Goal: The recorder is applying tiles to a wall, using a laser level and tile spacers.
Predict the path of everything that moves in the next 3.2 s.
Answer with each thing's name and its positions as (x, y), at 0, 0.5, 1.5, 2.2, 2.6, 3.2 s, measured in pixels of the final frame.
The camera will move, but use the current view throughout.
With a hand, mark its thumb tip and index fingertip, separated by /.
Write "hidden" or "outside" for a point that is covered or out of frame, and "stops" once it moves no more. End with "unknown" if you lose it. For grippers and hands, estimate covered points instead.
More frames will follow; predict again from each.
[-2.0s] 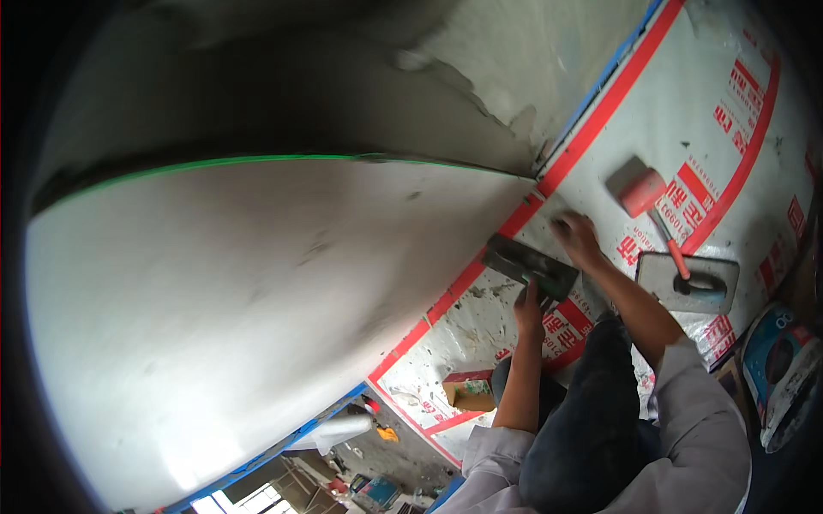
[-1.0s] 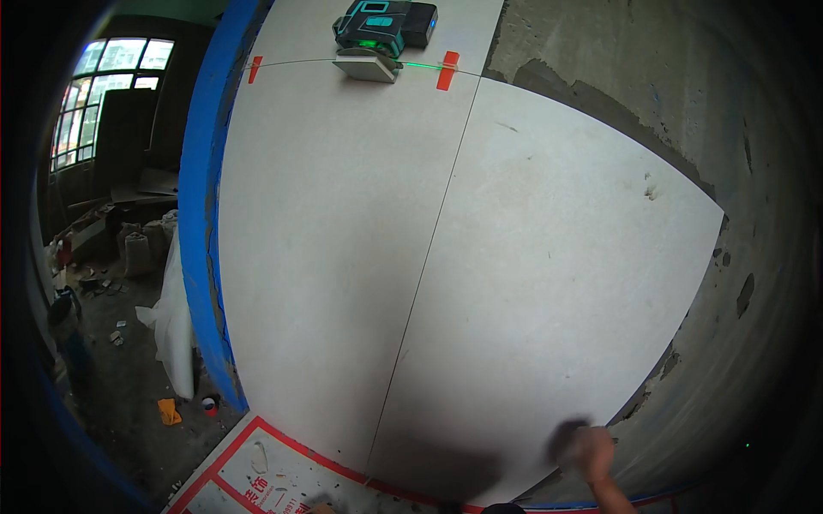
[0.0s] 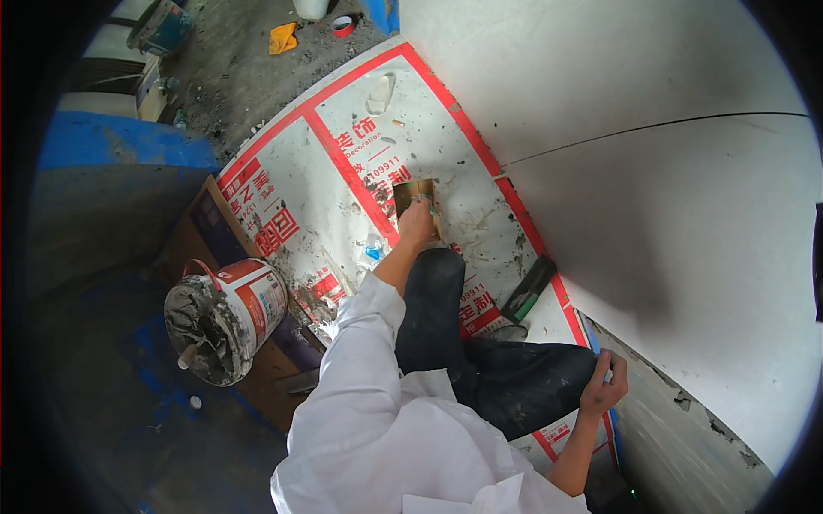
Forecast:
left hand: (426, 212)/(425, 206) (432, 214)/(426, 210) (680, 323)/(675, 316) (534, 265)/(535, 259) (484, 264)/(483, 261) (487, 273)/(482, 268)
right hand: (609, 354)/(606, 353) (607, 352)/(605, 352) (684, 357)/(698, 344) unknown

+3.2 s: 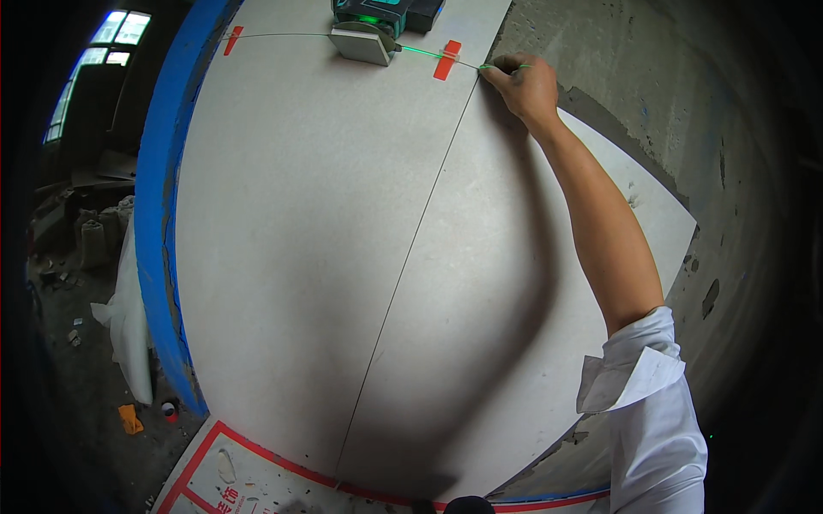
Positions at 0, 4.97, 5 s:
left hand: outside (479, 100)/(473, 77) (474, 98)/(468, 75)
right hand: (487, 71)/(495, 65) (581, 371)/(590, 348) (598, 338)/(610, 314)

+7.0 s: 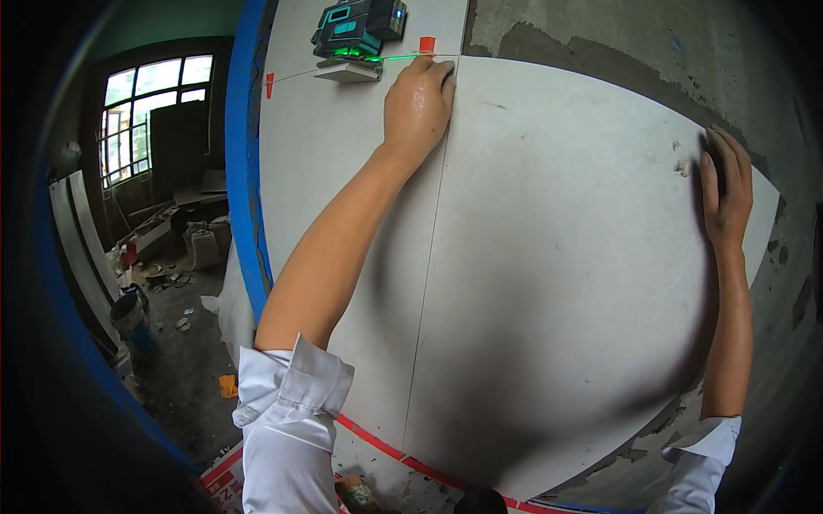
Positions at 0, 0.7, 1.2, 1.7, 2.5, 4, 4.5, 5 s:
left hand: (453, 77)/(450, 66) (445, 50)/(435, 47) (445, 54)/(435, 51) (468, 119)/(455, 103) (466, 310)/(459, 270) (442, 492)/(436, 483) outside outside
right hand: (708, 157)/(713, 132) (707, 165)/(710, 157) (707, 165)/(710, 155) (724, 202)/(728, 186) (660, 337)/(675, 303) outside (509, 501)/(513, 501) (509, 502)/(512, 502)

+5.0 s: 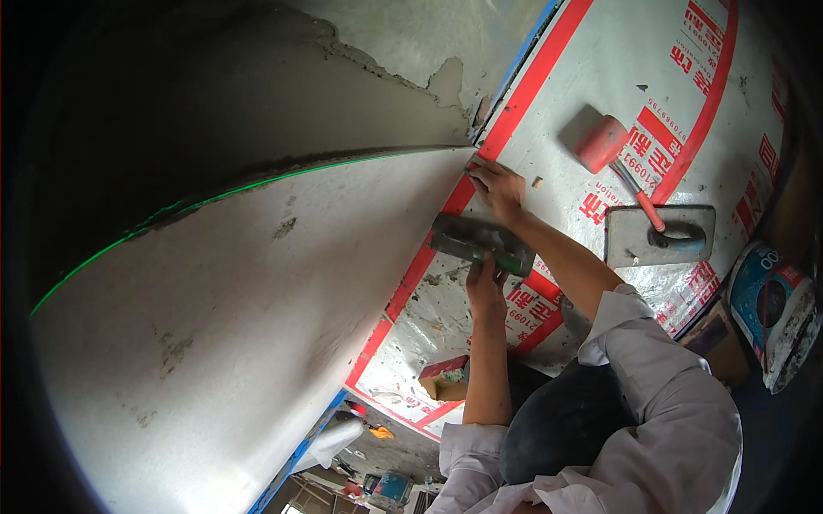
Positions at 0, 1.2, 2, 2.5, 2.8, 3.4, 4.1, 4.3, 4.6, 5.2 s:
steel trowel with green handle: (482, 244) (481, 247) (476, 242) (481, 247) (472, 244) (481, 239) (487, 228) (491, 219) (510, 214) (516, 221)
left hand: (486, 252)/(490, 248) (477, 256)/(483, 250) (488, 253)/(491, 249) (491, 257)/(493, 257) (491, 253)/(492, 257) (508, 249)/(508, 251) (460, 400)/(468, 395) (474, 387)/(478, 386) (464, 369)/(469, 367) (390, 325)/(388, 325)
right hand: (472, 177)/(473, 172) (471, 178)/(471, 173) (471, 176)/(471, 168) (542, 241)/(543, 236) (533, 241)/(533, 236) (516, 250)/(519, 244) (509, 217)/(522, 210) (515, 190)/(531, 195) (543, 172)/(553, 178) (600, 253)/(607, 242)

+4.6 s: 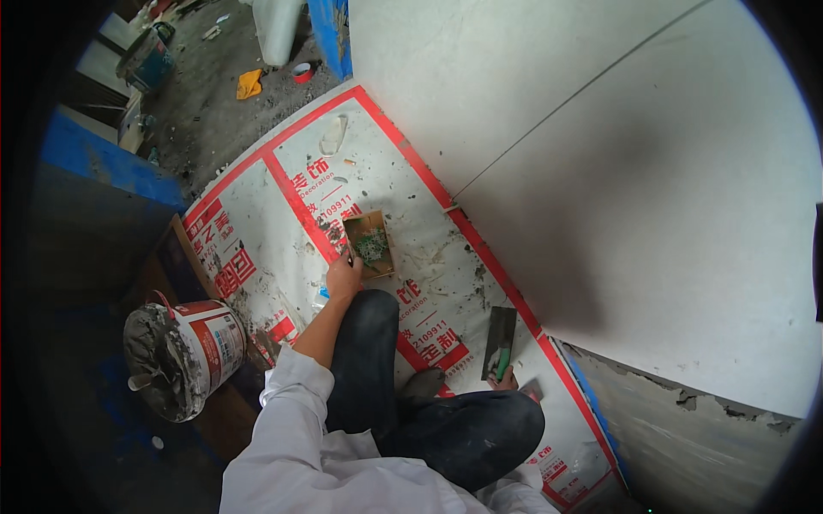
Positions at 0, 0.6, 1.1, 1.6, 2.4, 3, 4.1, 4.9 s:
left hand: (357, 258)/(347, 258) (438, 205)/(435, 201) (445, 203)/(443, 200) (451, 203)/(448, 206) (451, 204)/(449, 206) (450, 204)/(448, 208) (421, 262)/(418, 264) (423, 261)/(419, 262)
right hand: (512, 366)/(499, 368) (463, 399)/(461, 402) (457, 407)/(453, 412) (450, 400)/(447, 404) (451, 398)/(446, 403) (534, 351)/(532, 353) (531, 331)/(535, 332) (533, 329)/(534, 333)

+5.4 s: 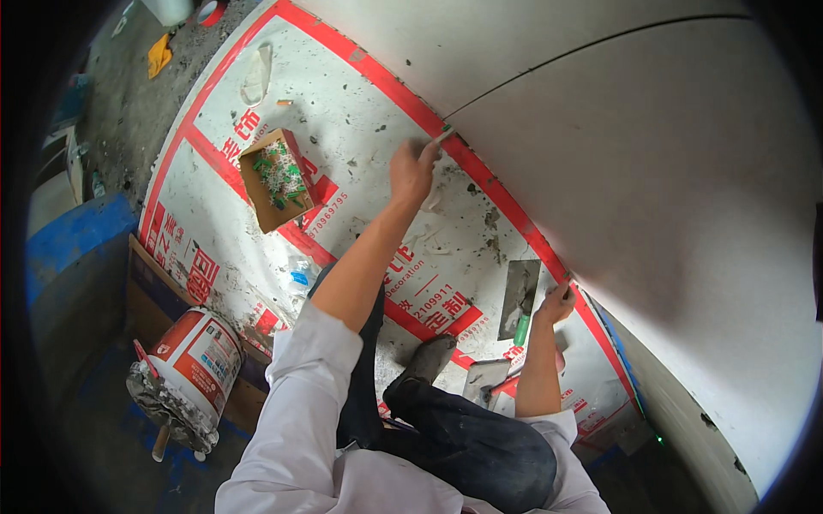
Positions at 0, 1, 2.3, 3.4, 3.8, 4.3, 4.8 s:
steel trowel with green handle: (519, 301) (520, 300) hidden (553, 332) stops
red rubber mallet: (546, 363) (546, 363) hidden (556, 354) (548, 336) (596, 342) (604, 323)
left hand: (435, 145)/(434, 146) (446, 121)/(439, 120) (456, 123)/(460, 125) (446, 117)/(425, 105) (450, 54)/(435, 47) (429, 71)/(438, 74) (431, 80)/(435, 83)
right hand: (567, 279)/(562, 284) (541, 320)/(540, 322) (666, 412)/(665, 408) (500, 391)/(493, 391) (524, 355)/(532, 356) (569, 367)/(582, 369) (574, 361)/(590, 358)

